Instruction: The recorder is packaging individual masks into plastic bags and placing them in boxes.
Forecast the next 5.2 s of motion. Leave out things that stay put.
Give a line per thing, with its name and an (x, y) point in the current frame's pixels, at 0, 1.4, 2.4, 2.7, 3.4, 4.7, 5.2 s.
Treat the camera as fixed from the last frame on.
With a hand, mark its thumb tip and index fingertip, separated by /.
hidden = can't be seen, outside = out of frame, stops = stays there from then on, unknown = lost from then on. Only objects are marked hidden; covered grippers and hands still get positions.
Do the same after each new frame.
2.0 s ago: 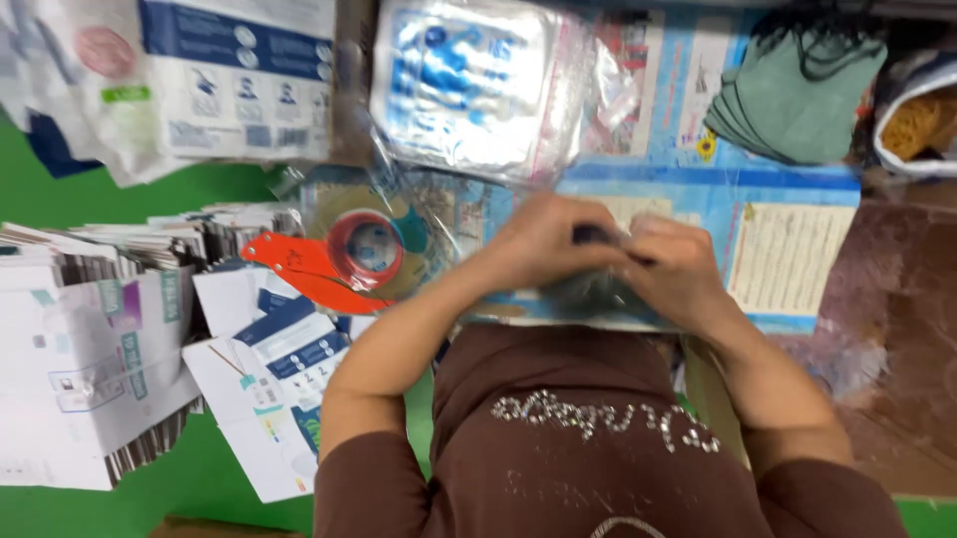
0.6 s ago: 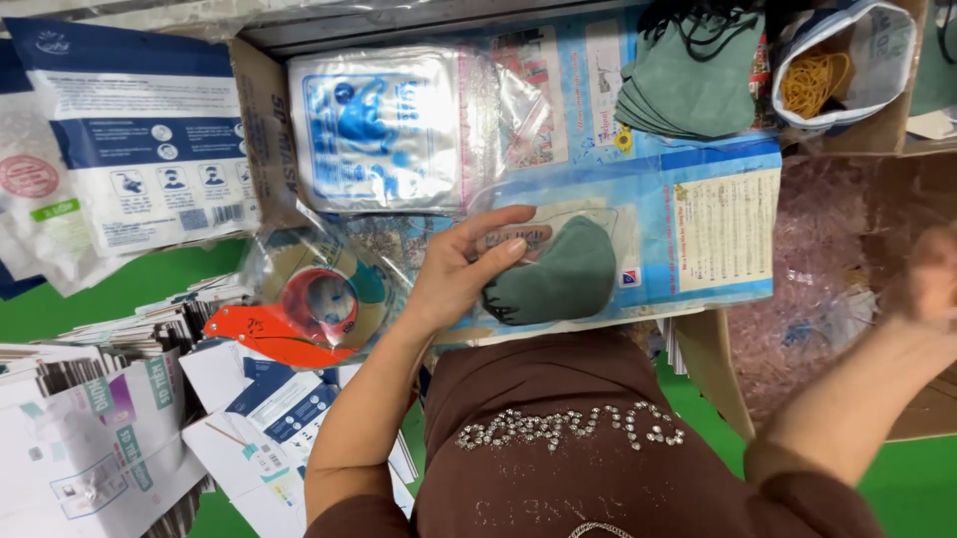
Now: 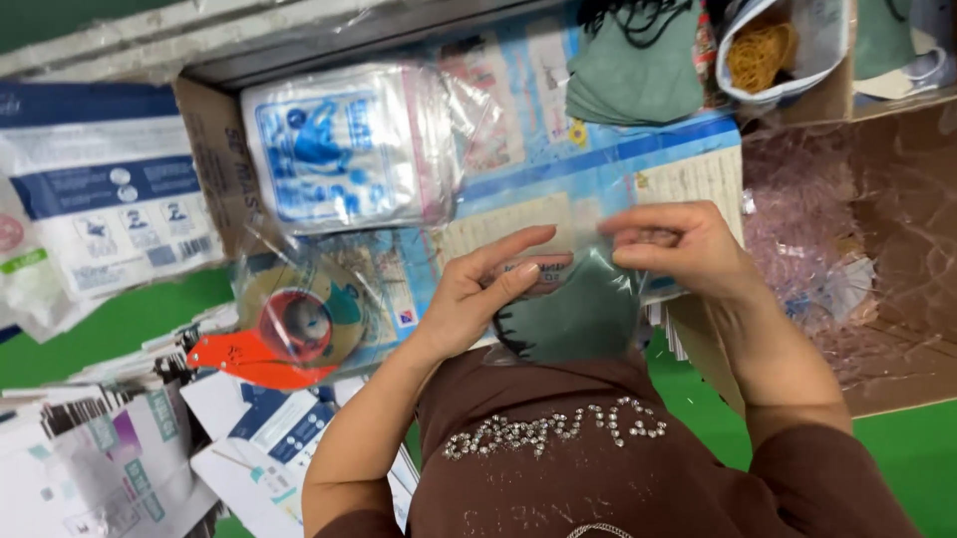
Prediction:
clear plastic bag: (307, 296) (297, 279) (291, 226) (352, 151) (344, 126) (358, 137) (358, 137)
stack of green masks: hidden hidden hidden hidden hidden outside (561, 200)
left hand: (527, 270)/(549, 235) (292, 279)/(233, 266) (371, 252)/(373, 223) (429, 198)/(440, 179) (453, 149)/(401, 101) (476, 190)/(447, 143) (529, 219)/(525, 152)
right hand: (634, 257)/(619, 228) (564, 232)/(556, 215) (538, 265)/(526, 255) (546, 264)/(534, 255) (543, 259)/(532, 250) outside (574, 229)/(587, 143)

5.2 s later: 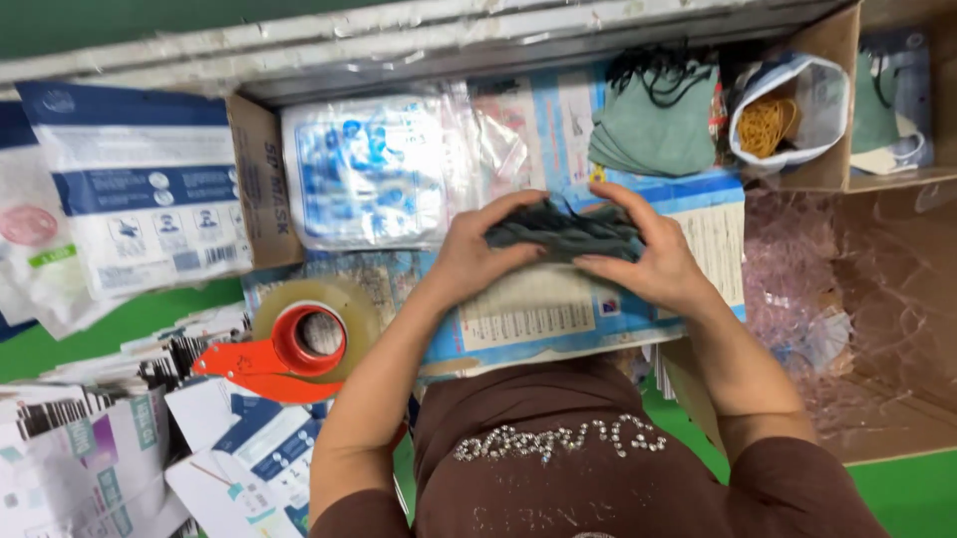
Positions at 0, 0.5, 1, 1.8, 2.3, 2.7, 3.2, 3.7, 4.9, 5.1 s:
clear plastic bag: (381, 172) (381, 172) (381, 172) (381, 172) (381, 172) (363, 164) (425, 232) (531, 274) (546, 271) (554, 302)
stack of green masks: (565, 235) (620, 302) (597, 279) (582, 303) (554, 153) (489, 153) (533, 223) (536, 273) (554, 290) (559, 321)
left hand: (534, 251)/(533, 190) (528, 334)/(565, 237) (533, 279)/(556, 257) (549, 309)/(571, 284) (405, 165)/(393, 153) (402, 151)/(396, 143) (456, 258)/(426, 216) (530, 303)/(513, 238) (513, 265)/(521, 245) (529, 277)/(514, 208)
right hand: (577, 263)/(591, 185) (610, 298)/(621, 236) (583, 304)/(581, 250) (579, 278)/(570, 239) (525, 182)/(521, 167) (470, 180)/(482, 146) (506, 258)/(503, 228) (564, 293)/(549, 273) (644, 225)/(642, 217) (540, 222)/(539, 195)

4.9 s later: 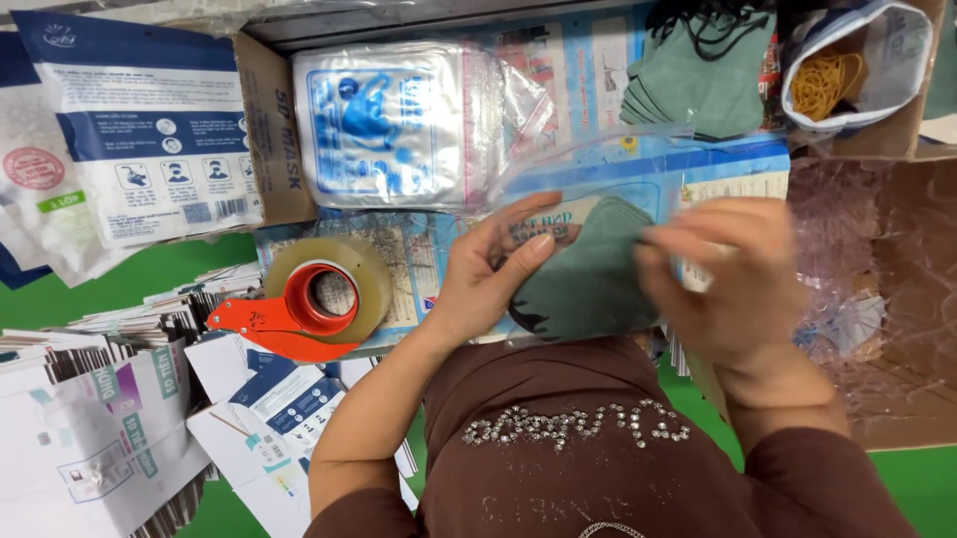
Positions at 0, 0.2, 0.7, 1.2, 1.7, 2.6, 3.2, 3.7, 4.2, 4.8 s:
clear plastic bag: (580, 254) (586, 288) (578, 271) (602, 274) (617, 306) (497, 94) outside hidden hidden hidden
stack of green masks: (586, 275) (588, 307) (581, 289) (599, 293) (616, 321) (496, 90) outside hidden hidden hidden
stack of green masks: hidden hidden hidden hidden hidden hidden outside outside outside (665, 71)
left hand: (544, 245)/(553, 223) (559, 259)/(549, 182) (545, 259)/(550, 202) (572, 252)/(595, 227) (584, 274)/(611, 248) (421, 149)/(397, 143) (606, 239)/(611, 227) (607, 238)/(613, 226) (601, 234)/(605, 224) (557, 216)/(542, 149)
right hand: (696, 211)/(695, 202) (579, 200)/(582, 171) (849, 188)/(844, 183) (750, 294)/(746, 283) (666, 290)/(654, 255) (708, 194)/(714, 174) (625, 204)/(623, 190) (622, 183)/(626, 164) outside (710, 106)/(713, 55)

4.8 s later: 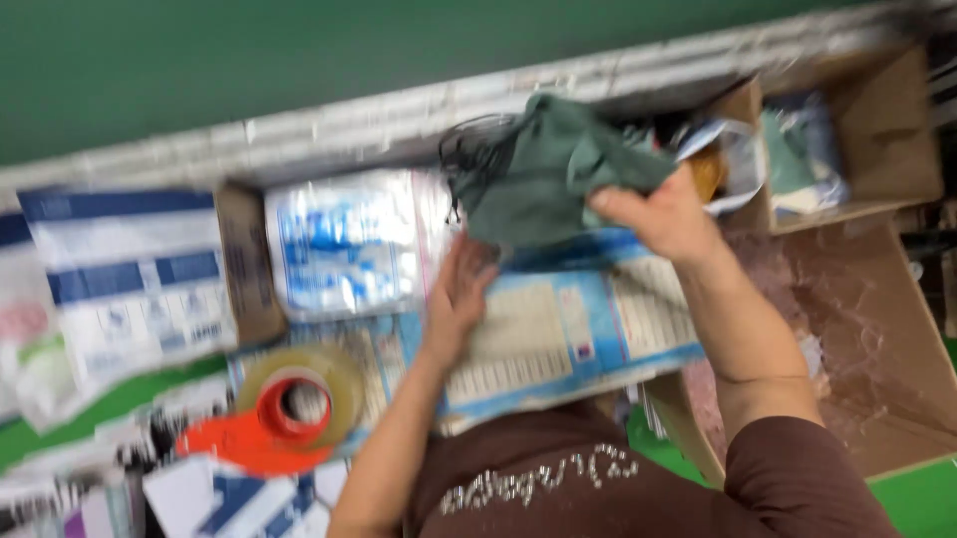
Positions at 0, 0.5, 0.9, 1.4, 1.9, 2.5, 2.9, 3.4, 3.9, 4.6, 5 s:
stack of green masks: (550, 176) (514, 321) (518, 309) (519, 306) (501, 321) (533, 362) (546, 374) (460, 229) (456, 235) (471, 250) (514, 333)
clear plastic bag: hidden hidden hidden hidden hidden hidden hidden (351, 244) (353, 245) (387, 270) (490, 336)
left hand: (500, 295)/(480, 241) (502, 336)/(496, 301) (510, 343)/(506, 301) (513, 352)/(513, 337) (477, 318)/(498, 329) (516, 369)/(522, 319) (523, 378)/(548, 343) (404, 245)/(388, 232) (392, 240)/(383, 235) (426, 295)/(420, 283) (499, 351)/(493, 310)
right hand: (596, 195)/(589, 158) (529, 327)/(523, 266) (543, 341)/(537, 283) (545, 322)/(543, 280) (527, 311)/(528, 305) (530, 352)/(521, 307) (543, 354)/(529, 305) (460, 253)/(460, 234) (454, 260)/(463, 233) (472, 285)/(463, 270) (491, 345)/(486, 308)

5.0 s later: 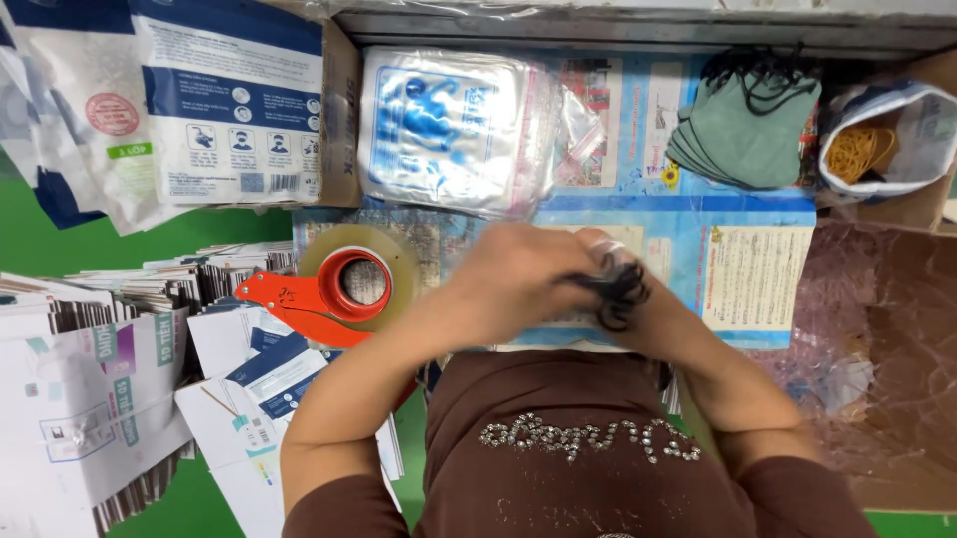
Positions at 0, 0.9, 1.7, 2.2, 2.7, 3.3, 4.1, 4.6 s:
stack of green masks: (606, 288) (600, 287) (619, 299) (632, 306) (659, 334) (659, 341) outside outside
clear plastic bag: (576, 284) (601, 266) (619, 281) (634, 290) (659, 319) (658, 337) outside outside
left hand: (586, 303)/(592, 258) (577, 264)/(576, 247) (581, 274)/(591, 228) (595, 271)/(606, 238) (609, 295)/(623, 257) (554, 321)/(555, 316) (627, 261)/(633, 247) (624, 256)/(632, 248)
right hand: (563, 293)/(568, 253) (642, 257)/(653, 250) (774, 254)/(795, 241) (773, 328)/(787, 320) (683, 325)/(675, 276) (700, 322)/(689, 306) (707, 10)/outside outside

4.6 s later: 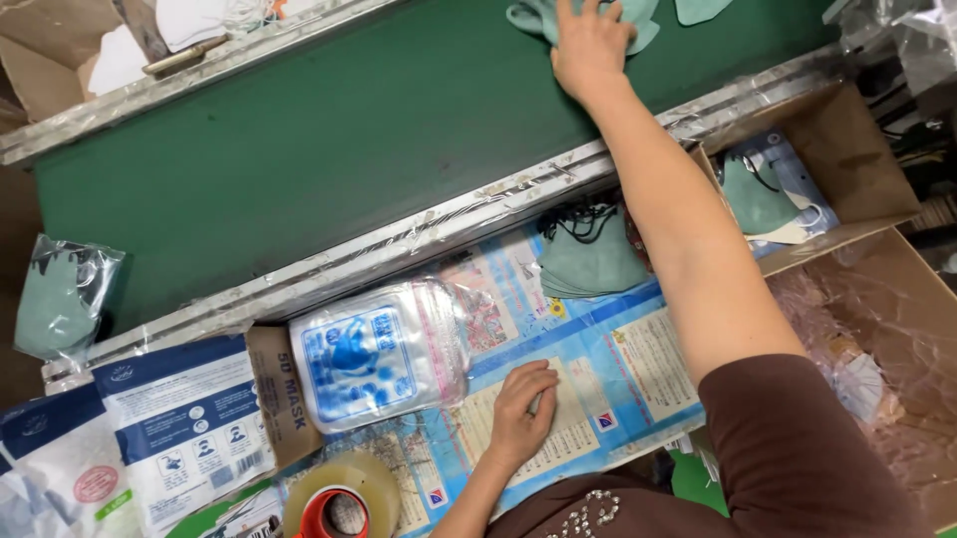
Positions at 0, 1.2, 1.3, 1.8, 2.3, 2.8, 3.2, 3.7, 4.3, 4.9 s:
stack of green masks: (583, 18) (540, 401) (546, 423) (546, 446) (547, 466) (479, 315) (466, 340) (513, 385) (509, 484) (517, 458)
clear plastic bag: hidden hidden hidden hidden hidden (359, 377) (361, 385) (413, 421) (506, 477) (515, 440)
left hand: (551, 390)/(554, 380) (510, 466)/(514, 421) (519, 455)/(515, 422) (521, 457)/(517, 423) (533, 457)/(532, 412) (393, 374)/(374, 362) (380, 373)/(373, 367) (445, 441)/(415, 416) (502, 451)/(491, 426) (506, 442)/(493, 427)
right hand: (551, 55)/outside (555, 446)/(551, 398) (557, 434)/(554, 384) (543, 426)/(534, 406) (554, 438)/(526, 394) (468, 355)/(466, 341) (459, 379)/(458, 351) (496, 433)/(491, 401) (526, 449)/(511, 436) (512, 421)/(505, 403)

